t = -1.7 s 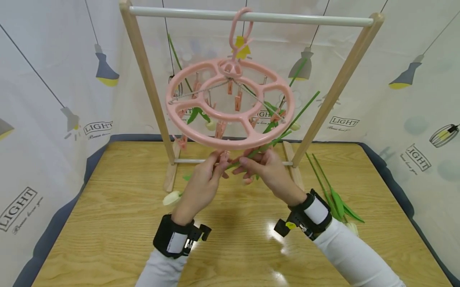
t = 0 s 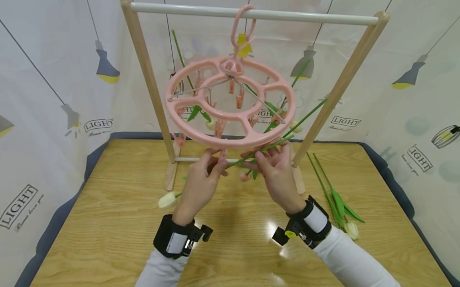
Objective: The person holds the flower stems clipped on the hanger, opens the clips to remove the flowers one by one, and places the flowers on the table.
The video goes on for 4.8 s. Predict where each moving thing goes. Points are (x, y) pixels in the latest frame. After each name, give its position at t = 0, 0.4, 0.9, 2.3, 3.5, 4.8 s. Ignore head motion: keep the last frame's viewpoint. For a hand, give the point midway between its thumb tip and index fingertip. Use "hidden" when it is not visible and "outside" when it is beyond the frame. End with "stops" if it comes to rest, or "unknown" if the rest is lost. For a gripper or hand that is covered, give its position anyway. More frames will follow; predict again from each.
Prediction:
white tulip: (245, 158) (244, 158) (247, 158) (266, 161) (326, 148) (363, 148)
left hand: (228, 153) (225, 153) (224, 156) (206, 149) stops
right hand: (262, 142) (259, 144) (259, 145) (284, 138) (340, 110) (363, 102)

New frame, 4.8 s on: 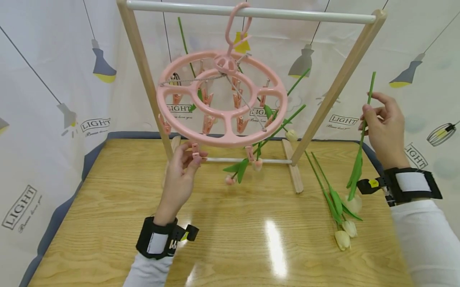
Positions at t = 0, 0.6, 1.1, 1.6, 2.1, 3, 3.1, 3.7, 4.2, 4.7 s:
white tulip: (361, 147) (363, 159) (362, 173) (351, 185) (345, 192) (333, 195) stops
right hand: (360, 101) (354, 117) (345, 137) (337, 149) (326, 157) (319, 171) (319, 171) (319, 171) (323, 169) (309, 168)

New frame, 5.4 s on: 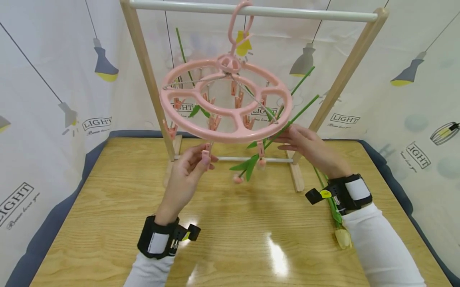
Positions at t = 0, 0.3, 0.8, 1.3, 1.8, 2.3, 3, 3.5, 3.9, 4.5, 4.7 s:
pink round clip hanger: (226, 97) (230, 98) (228, 97) (223, 96) (221, 96) stops
pale pink tulip: (275, 138) (281, 134) (277, 133) (269, 141) (263, 149) (258, 148) (248, 158) (243, 155) (242, 156) stops
left hand: (212, 151) (215, 156) (222, 164) (227, 165) (236, 164) (238, 158) (239, 159) (233, 154) (234, 154) stops
right hand: (278, 130) (271, 131) (262, 138) (253, 144) (244, 150) (238, 150) (236, 150) (243, 153) (262, 144) (279, 136) (279, 136)

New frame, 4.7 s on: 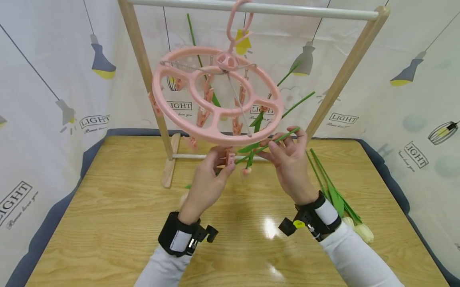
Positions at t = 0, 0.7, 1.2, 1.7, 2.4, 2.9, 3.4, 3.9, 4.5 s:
pale pink tulip: (242, 159) (243, 158) (243, 160) (244, 158) (272, 154) (296, 146) (313, 142) (337, 141) (360, 140)
left hand: (236, 154) (232, 152) (231, 154) (228, 156) (221, 146) (223, 150) stops
right hand: (278, 136) (277, 134) (275, 136) (276, 134) (299, 122) (319, 110) (338, 102) (358, 94) (368, 91)

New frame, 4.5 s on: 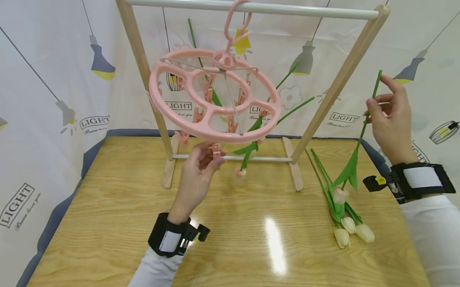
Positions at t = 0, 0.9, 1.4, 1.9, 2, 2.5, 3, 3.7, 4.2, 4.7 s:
pale pink tulip: (360, 140) (379, 151) (374, 166) (360, 175) (358, 176) (348, 184) (335, 187) (332, 190) (337, 190) (342, 191)
right hand: (368, 91) (365, 103) (347, 122) (339, 134) (339, 138) (333, 153) (324, 162) (319, 167) (320, 166) unknown

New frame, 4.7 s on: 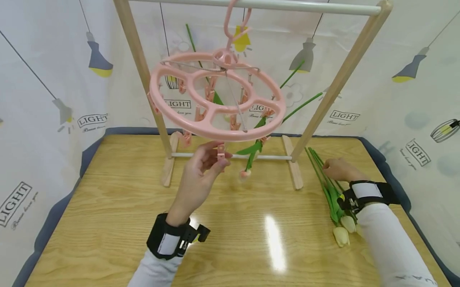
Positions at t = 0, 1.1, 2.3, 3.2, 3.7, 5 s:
pink tulip: (275, 128) (281, 124) (279, 144) (256, 153) (250, 157) (245, 156)
left hand: (226, 152) (224, 150) (231, 158) (242, 162) (241, 160) (241, 158)

